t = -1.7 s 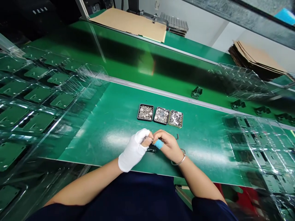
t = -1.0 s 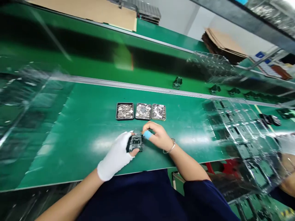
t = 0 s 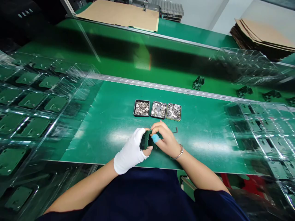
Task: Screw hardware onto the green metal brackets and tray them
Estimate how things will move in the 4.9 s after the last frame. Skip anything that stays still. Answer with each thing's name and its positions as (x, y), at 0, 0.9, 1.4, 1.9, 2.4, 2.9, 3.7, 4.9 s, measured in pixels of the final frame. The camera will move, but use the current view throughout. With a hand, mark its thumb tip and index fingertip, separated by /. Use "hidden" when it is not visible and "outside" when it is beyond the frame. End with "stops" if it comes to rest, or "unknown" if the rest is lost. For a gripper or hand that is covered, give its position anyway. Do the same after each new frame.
green metal bracket: (146, 141) (147, 138) (146, 136) (143, 136) (143, 135) (143, 135) (143, 135) (145, 138)
left hand: (152, 145)/(150, 133) (148, 133)/(152, 128) (149, 137)/(148, 127) (142, 135)/(140, 122) (134, 127)/(135, 121) (152, 134)/(151, 134) (147, 137)/(145, 141) (145, 139)/(149, 128)
right hand: (155, 135)/(152, 137) (153, 135)/(152, 136) (161, 119)/(158, 118) (162, 111)/(159, 110) (162, 110)/(159, 110) (155, 134)/(149, 134) (151, 138)/(150, 141) (154, 134)/(151, 134)

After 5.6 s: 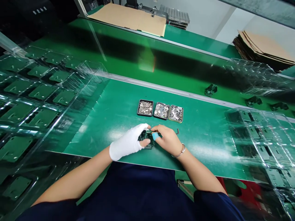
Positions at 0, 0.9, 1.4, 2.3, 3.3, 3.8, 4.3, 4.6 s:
black L-shaped hex key: (177, 133) (177, 133) (177, 133) (177, 133) (163, 135) stops
left hand: (149, 140)/(151, 129) (146, 132)/(146, 134) (147, 131)/(147, 134) (148, 131)/(147, 134) (145, 143)/(145, 129) stops
right hand: (156, 133)/(151, 132) (155, 135)/(150, 134) (156, 136)/(150, 134) (157, 135)/(151, 133) (172, 136)/(164, 135) (163, 138)/(156, 137) (163, 141)/(156, 140) (162, 141)/(156, 140)

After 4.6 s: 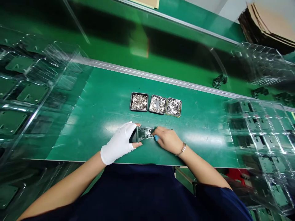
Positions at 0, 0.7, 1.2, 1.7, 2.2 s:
green metal bracket: (142, 134) (147, 130) (149, 131) (151, 136) (148, 132)
black L-shaped hex key: (159, 130) (167, 132) stops
left hand: (143, 141)/(141, 126) (147, 139)/(146, 121) (144, 135)/(145, 119) (152, 127)/(150, 132) (148, 124)/(152, 121)
right hand: (159, 138)/(153, 136) (152, 140)/(148, 138) (176, 108)/(172, 108) (154, 127)/(151, 127) (153, 124)/(151, 125)

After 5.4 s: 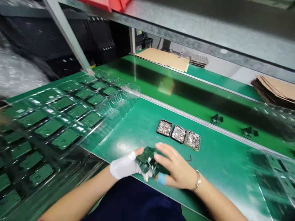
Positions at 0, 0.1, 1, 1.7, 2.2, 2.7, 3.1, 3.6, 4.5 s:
green metal bracket: (148, 161) (153, 172) (167, 155) (167, 155) (164, 157) (166, 160) (167, 158) (170, 156) (164, 153)
right hand: (160, 173)/(156, 154) (158, 181)/(152, 161) (174, 158)/(176, 143) (185, 156)/(183, 158) (174, 157)/(172, 158) (175, 157)/(173, 158) (174, 155)/(174, 156) (175, 157)/(172, 156) (182, 135)/(178, 134)

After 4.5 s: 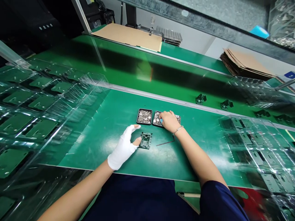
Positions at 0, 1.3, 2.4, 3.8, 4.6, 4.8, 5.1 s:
black L-shaped hex key: (165, 143) (165, 143) (165, 143) hidden (158, 139) stops
left hand: (141, 138)/(140, 127) (154, 135)/(152, 139) (151, 147)/(154, 135) (144, 146)/(146, 132) (142, 150)/(143, 138) stops
right hand: (164, 119)/(160, 119) (154, 136)/(154, 135) (158, 140)/(155, 141) (162, 138)/(158, 138) (158, 143)/(154, 143) stops

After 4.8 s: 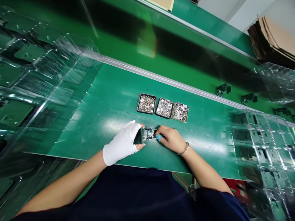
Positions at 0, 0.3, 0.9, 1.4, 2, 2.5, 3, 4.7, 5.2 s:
green metal bracket: (145, 135) (145, 136) (151, 134) (152, 134) (161, 144) (153, 137) (152, 134) (200, 81) (202, 81)
black L-shaped hex key: (160, 130) (161, 131) (175, 133) stops
left hand: (143, 143)/(144, 129) (143, 143)/(144, 129) (149, 139)/(150, 122) (149, 140)/(150, 124) (168, 138)/(161, 144) (151, 133)/(152, 128) (152, 129)/(155, 125) (119, 123)/(120, 119) outside/(19, 89)
right hand: (161, 137)/(156, 137) (162, 137)/(156, 136) (156, 142)/(152, 140) (184, 115)/(181, 114) (166, 138)/(162, 140) (160, 133)/(158, 134) (157, 129)/(155, 130) (203, 77)/(205, 75) (215, 78)/(211, 80)

